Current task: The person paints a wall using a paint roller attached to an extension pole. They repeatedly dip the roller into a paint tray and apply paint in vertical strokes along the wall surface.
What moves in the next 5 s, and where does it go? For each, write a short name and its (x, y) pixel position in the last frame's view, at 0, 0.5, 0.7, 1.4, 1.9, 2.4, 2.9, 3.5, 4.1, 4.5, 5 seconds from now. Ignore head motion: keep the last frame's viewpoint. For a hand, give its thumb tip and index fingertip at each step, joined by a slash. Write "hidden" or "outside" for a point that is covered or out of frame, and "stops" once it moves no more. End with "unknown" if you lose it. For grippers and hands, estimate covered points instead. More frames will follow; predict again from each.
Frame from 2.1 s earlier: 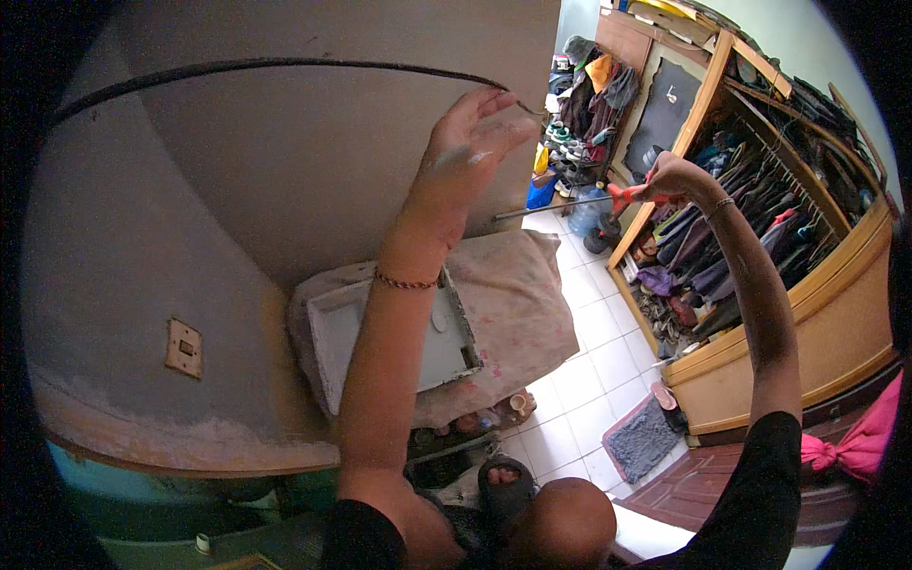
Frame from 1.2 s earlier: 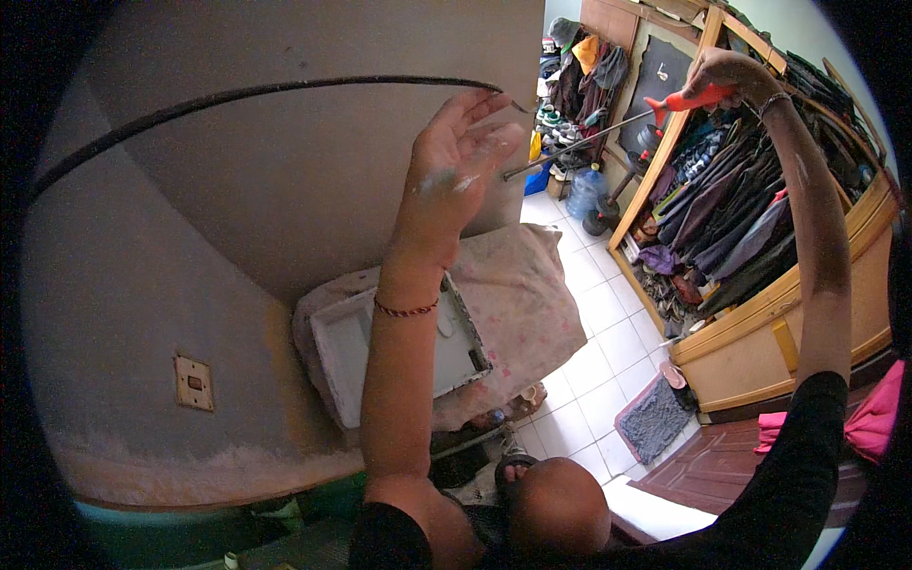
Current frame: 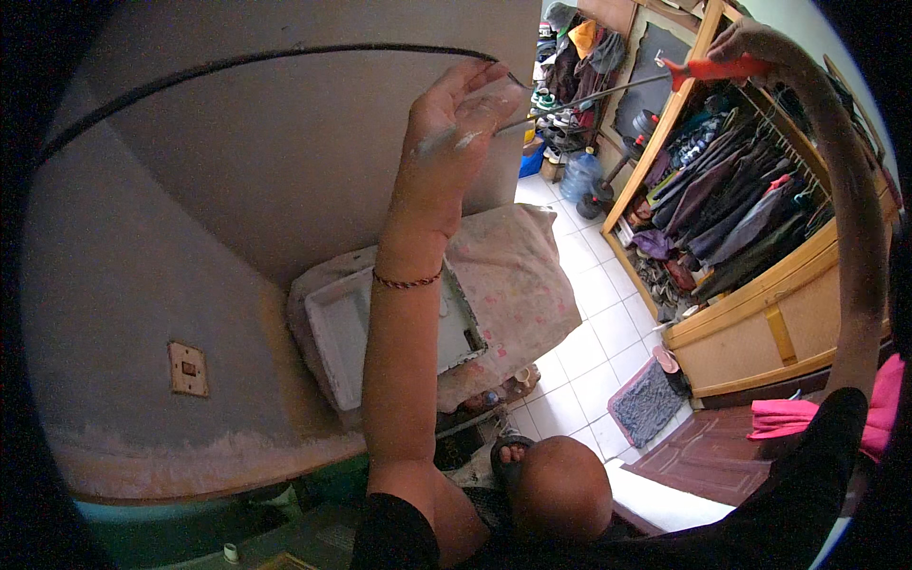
long paint roller with orange handle: (616, 88) (630, 72) (631, 111) (668, 91) (566, 230) (553, 212) (558, 202) (545, 194) (545, 182) (547, 183) (552, 203)
black cable: (278, 53) (293, 42) (300, 11) outside outside outside outside outside outside hidden outside
left hand: (514, 89)/(507, 67) (503, 85)/(503, 68) (525, 85)/(516, 62) (602, 21)/(589, 9) (598, 26)/(570, 4) (585, 20)/outside (590, 17)/outside (589, 44)/(554, 10) outside outside (567, 4)/outside
right hand: (713, 62)/(710, 55) (723, 97)/(701, 68) (724, 106)/(715, 97) (762, 113)/(757, 104) (608, 359)/(613, 349) (580, 332)/(594, 319) (583, 316)/(591, 306) (558, 316)/(568, 302) (554, 299)/(565, 283) (553, 302)/(565, 288) (560, 313)/(565, 302)

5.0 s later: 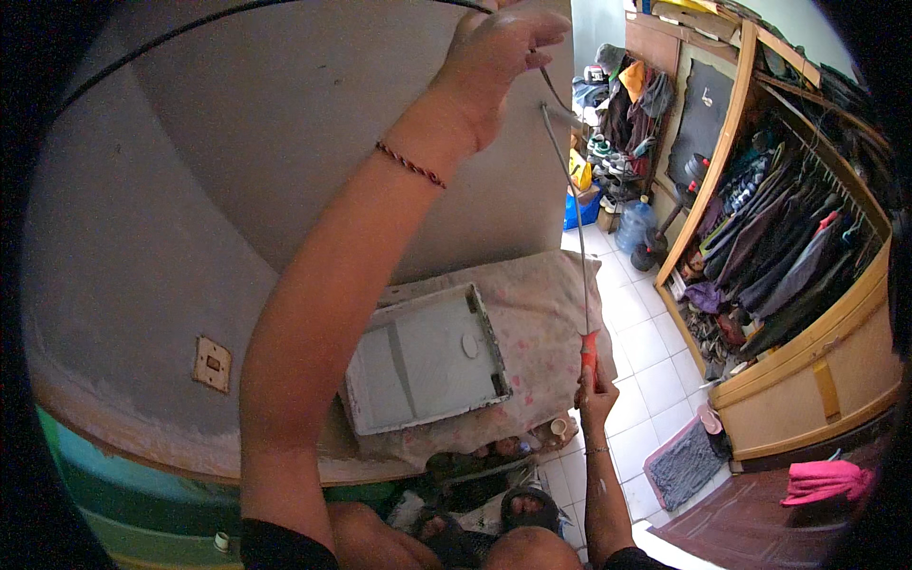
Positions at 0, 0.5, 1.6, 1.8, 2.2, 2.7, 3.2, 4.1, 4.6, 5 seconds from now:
long paint roller with orange handle: (583, 249) (576, 292) (551, 235) (534, 237) (540, 326) (486, 329) (465, 308) (456, 316) (459, 298) (448, 328)
black cable: (249, 7) (242, 154) (207, 216) stops
left hand: (550, 31)/(563, 25) (511, 182)/(492, 148) (430, 476)/(433, 455) (406, 440)/(413, 427) (395, 471)/(413, 472) (394, 483)/(393, 487) (403, 502)/(406, 500) (415, 517)/(390, 479) (424, 524)/(398, 489) (437, 527)/(415, 491)
right hand: (588, 364)/(594, 353) (608, 401)/(616, 386) (666, 268)/(669, 252) (663, 336)/(670, 315) (677, 347)/(687, 321) (629, 274)/(619, 239) (566, 225)/(547, 199) (543, 271)/(532, 233) (570, 237)/(568, 206) (541, 277)/(535, 238)

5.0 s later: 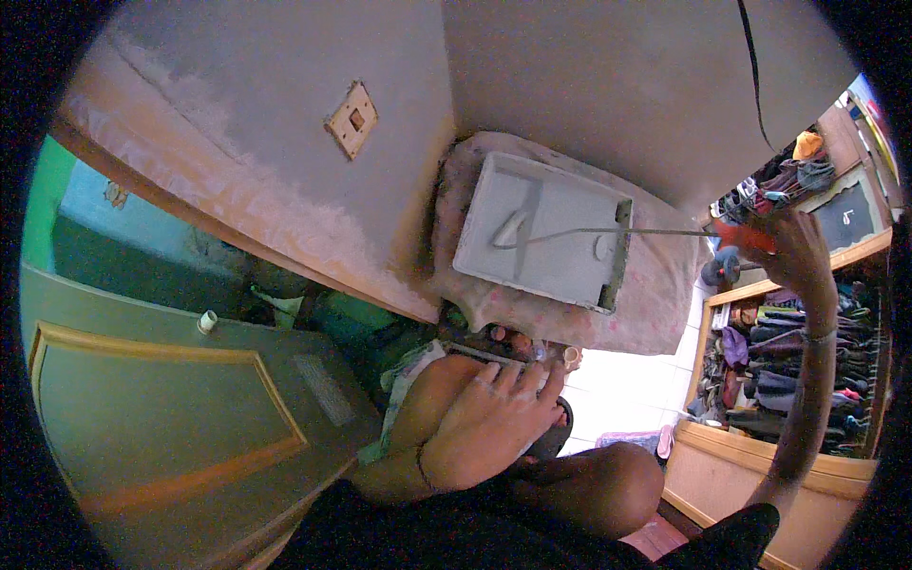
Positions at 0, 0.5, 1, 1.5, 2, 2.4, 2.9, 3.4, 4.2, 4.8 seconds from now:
long paint roller with orange handle: (638, 231) (635, 228) (609, 217) (651, 244) (650, 290) (647, 286) (656, 309) (635, 287) (655, 305) (641, 302)
left hand: (549, 412)/(552, 365) (556, 419)/(565, 381) (556, 418)/(569, 378) (553, 414)/(567, 372) (560, 414)/(560, 373) (566, 411)/(562, 369) (570, 407)/(568, 363) (567, 407)/(565, 366) (565, 409)/(560, 368) (575, 387)/(561, 347)
right hand: (742, 258)/(751, 227) (741, 246)/(746, 210) (736, 221)/(736, 180) (767, 293)/(773, 259) (747, 377)/(758, 353) (736, 369)/(746, 350) (737, 406)/(749, 386) (718, 388)/(729, 370) (732, 404)/(747, 390) (704, 397)/(718, 397)

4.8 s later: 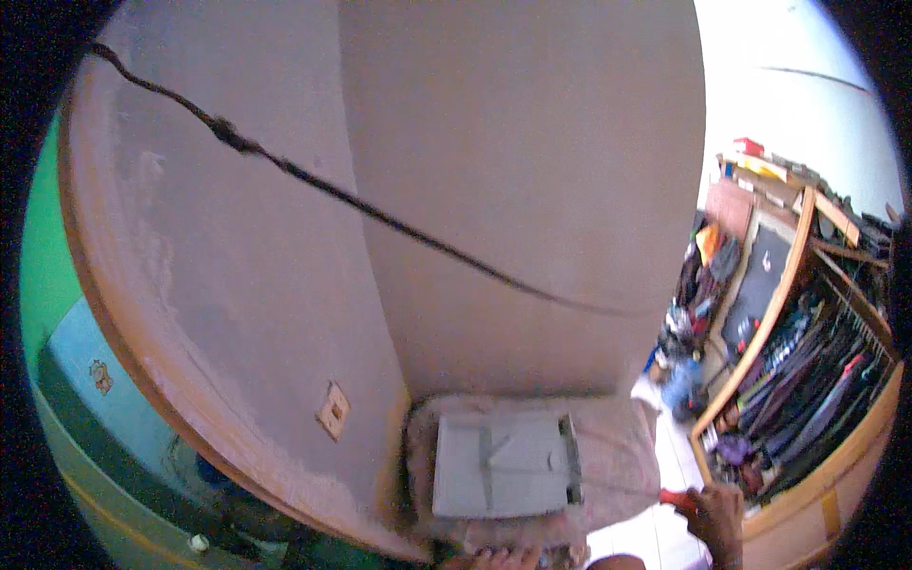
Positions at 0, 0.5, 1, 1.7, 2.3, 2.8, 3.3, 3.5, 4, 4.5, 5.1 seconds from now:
long paint roller with orange handle: (596, 483) (526, 471) (608, 474) (637, 468) (620, 463) (607, 484) (610, 552) (604, 530) (801, 316) outside outside
left hand: (554, 561)/(534, 540) (545, 542)/(526, 521) (547, 541)/(530, 520) (523, 563)/(510, 539) (542, 564)/(526, 539) (543, 563)/(527, 541) (530, 568)/(514, 555) (524, 564)/(510, 554) (530, 559)/(513, 556) outside outside
right hand: (686, 513)/(698, 504) (698, 505)/(709, 501) (690, 489)/(704, 486) (705, 465)/(708, 457) (711, 474)/(717, 451) (712, 516)/(720, 503) outside outside unknown

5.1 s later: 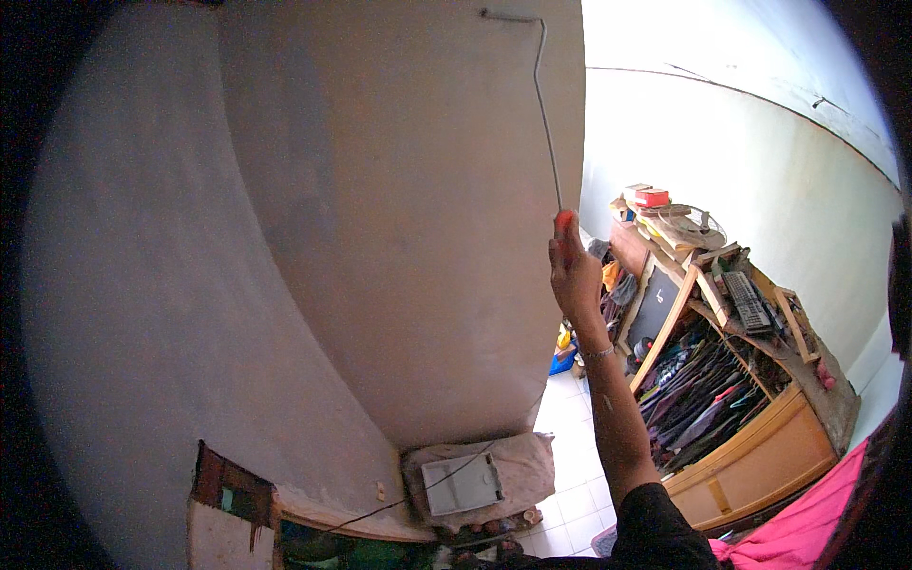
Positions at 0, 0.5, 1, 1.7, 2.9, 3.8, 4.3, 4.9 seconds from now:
long paint roller with orange handle: (549, 140) (545, 273) (558, 122) (541, 352) (559, 328) (560, 348) (598, 222) (579, 351)
left hand: (431, 550)/(429, 554) (430, 554)/(427, 557) (427, 557)/(425, 560) (422, 559)/(420, 562) (423, 569)/outside (540, 496)/(539, 485) (524, 512)/(522, 506) (487, 533)/(488, 527)
right hand: (553, 246)/(576, 214) (552, 378)/(569, 350) (565, 230)/(588, 194) (544, 441)/(560, 417) (565, 418)/(578, 394) (571, 431)/(584, 406) (611, 329)/(623, 301) (587, 430)/(599, 408)

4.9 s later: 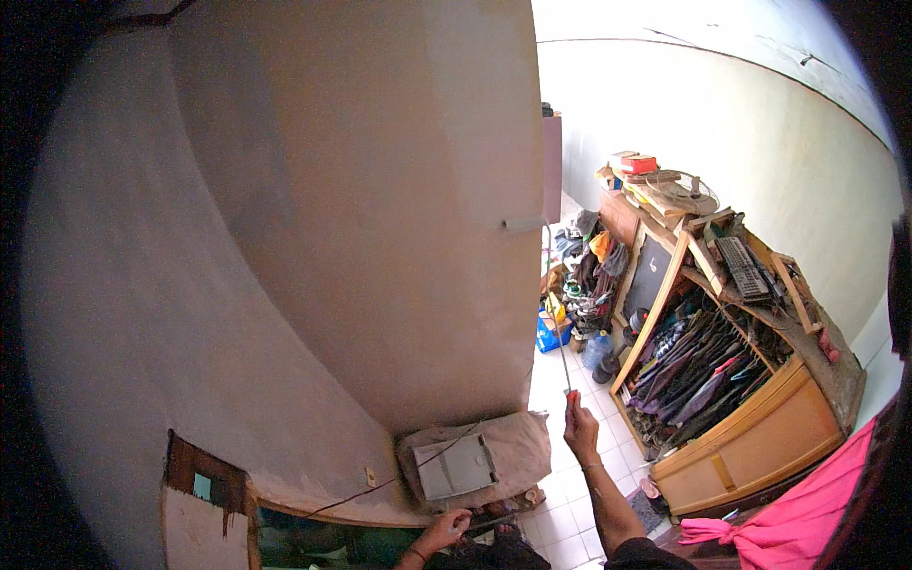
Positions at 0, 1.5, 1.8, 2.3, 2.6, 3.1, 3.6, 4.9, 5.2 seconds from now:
long paint roller with orange handle: (556, 325) (566, 75) (566, 219) (564, 57) (569, 96) (576, 84) (568, 36) (538, 10) (546, 150)
left hand: (469, 519)/(471, 512) (455, 527)/(452, 517) (444, 537)/(439, 525) (445, 525)/(442, 513) (449, 521)/(445, 508) (451, 517)/(444, 505) (455, 516)/(447, 505) (460, 524)/(455, 512) (455, 530)/(452, 511)
right hand: (569, 409)/(580, 385) (590, 177)/(598, 147) (585, 322)/(595, 292) (605, 159)/(608, 131) (604, 204)/(610, 172) (604, 189)/(609, 163) (604, 121)/(606, 91) (570, 104)/(577, 72) (567, 264)/(580, 227)

